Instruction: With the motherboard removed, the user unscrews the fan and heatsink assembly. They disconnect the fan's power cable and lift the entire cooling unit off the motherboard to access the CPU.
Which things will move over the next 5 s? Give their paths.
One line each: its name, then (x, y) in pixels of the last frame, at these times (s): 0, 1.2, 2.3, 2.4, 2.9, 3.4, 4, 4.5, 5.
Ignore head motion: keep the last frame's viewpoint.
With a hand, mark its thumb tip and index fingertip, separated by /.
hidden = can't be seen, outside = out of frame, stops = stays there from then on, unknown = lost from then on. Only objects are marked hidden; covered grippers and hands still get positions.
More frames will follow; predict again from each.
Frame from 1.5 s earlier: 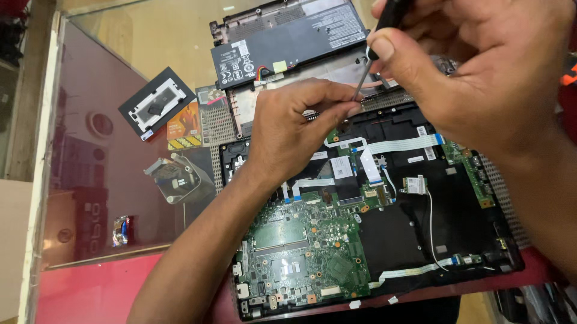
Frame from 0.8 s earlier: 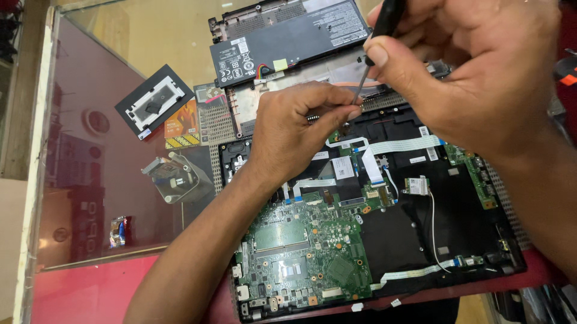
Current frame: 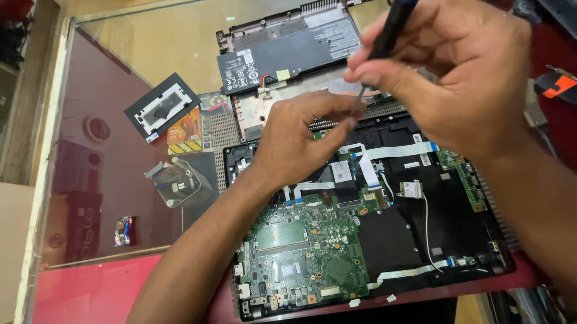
black screwdriver with blue cap: (371, 72) (365, 67) (382, 52) (411, 33) outside outside outside outside outside
left hand: (356, 127)/(365, 113) (360, 123)/(363, 112) (361, 127)/(370, 105) (343, 106)/(355, 83) (347, 121)/(340, 97) (339, 117)/(332, 98) (316, 104)/(318, 87) (318, 108)/(318, 92) (311, 110)/(320, 64)
right hand: (350, 68)/(366, 43) (336, 88)/(361, 61) (358, 75)/(357, 51) (396, 34)/(405, 10) outside outside outside outside outside

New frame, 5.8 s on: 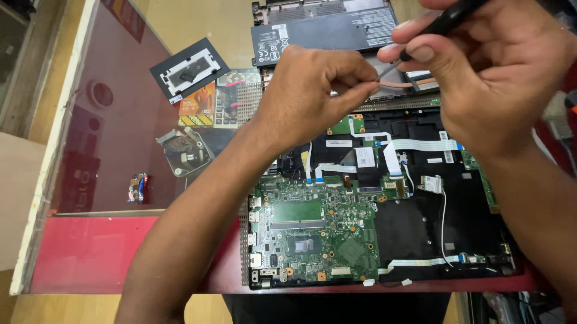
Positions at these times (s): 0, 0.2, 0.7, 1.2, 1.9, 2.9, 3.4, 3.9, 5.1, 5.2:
black screwdriver with blue cap: (404, 57) (397, 57) (395, 58) (390, 54) (375, 50) (347, 42) (342, 35) (343, 44) outside (478, 1)
left hand: (382, 94)/(379, 91) (375, 91)/(373, 90) (376, 91)/(371, 89) (371, 90)/(367, 92) (371, 87)/(368, 83) (350, 87)/(352, 74) (344, 86)/(349, 72) (345, 90)/(350, 80) (347, 111)/(351, 89) (349, 108)/(356, 95)
right hand: (411, 31)/(426, 22) (398, 30)/(410, 28) (399, 26)/(407, 36) (408, 35)/(399, 22) (388, 24)/(373, 1) (319, 7)/outside outside outside outside outside

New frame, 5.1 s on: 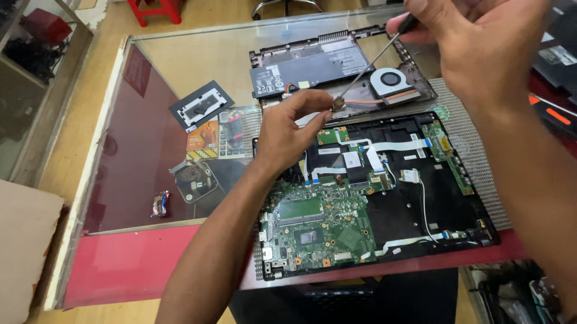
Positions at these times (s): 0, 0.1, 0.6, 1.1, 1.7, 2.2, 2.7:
black screwdriver with blue cap: (400, 32) (403, 36) (429, 44) (459, 34) (424, 47) (354, 78) (344, 84)
left hand: (332, 121)/(332, 104) (333, 119)/(336, 109) (337, 119)/(342, 118) (339, 120)/(341, 117) (337, 128)/(338, 125) (339, 120)/(341, 112) (337, 123)/(337, 117)
right hand: outside outside/(423, 11) outside/(444, 21) (516, 8)/(482, 9) (466, 54)/(443, 49) (348, 48)/(356, 55) (332, 59)/(346, 64)

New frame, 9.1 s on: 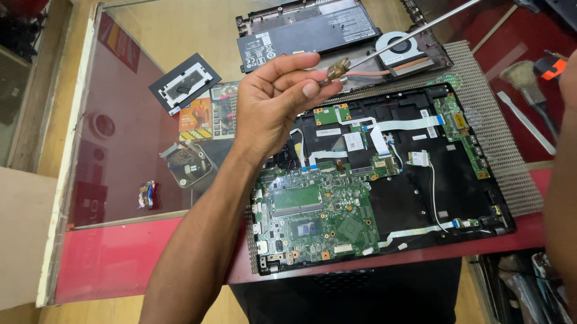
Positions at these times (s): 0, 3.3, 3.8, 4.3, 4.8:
black screwdriver with blue cap: hidden (322, 44) (320, 44) (309, 49) (286, 7)
left hand: (317, 95)/(318, 66) (328, 91)/(323, 90) (326, 92)/(329, 84) (330, 93)/(328, 93) (301, 51)/(278, 69)

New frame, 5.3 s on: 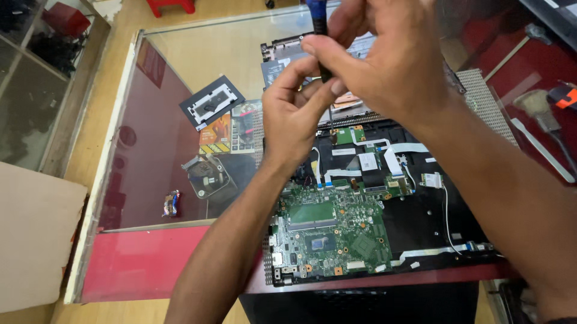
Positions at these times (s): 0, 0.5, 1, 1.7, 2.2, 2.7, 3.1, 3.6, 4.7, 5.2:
black screwdriver with blue cap: (325, 72) (331, 75) (367, 65) (459, 56) (488, 17) (482, 24) (482, 29) (428, 61) (406, 64) hidden
left hand: (343, 89)/(334, 73) (341, 93)/(334, 88) (338, 128)/(351, 118) (359, 132)/(364, 124) (330, 120)/(334, 110) (326, 120)/(326, 110) (325, 116)/(323, 106) (381, 126)/(390, 97) (377, 106)/(386, 105) (375, 101)/(381, 94)
right hand: (308, 41)/(338, 34) (315, 58)/(339, 47) (374, 42)/outside (505, 24)/(482, 20) outside outside outside/(544, 1) (455, 35)/(453, 38) (417, 36)/(409, 49) unknown

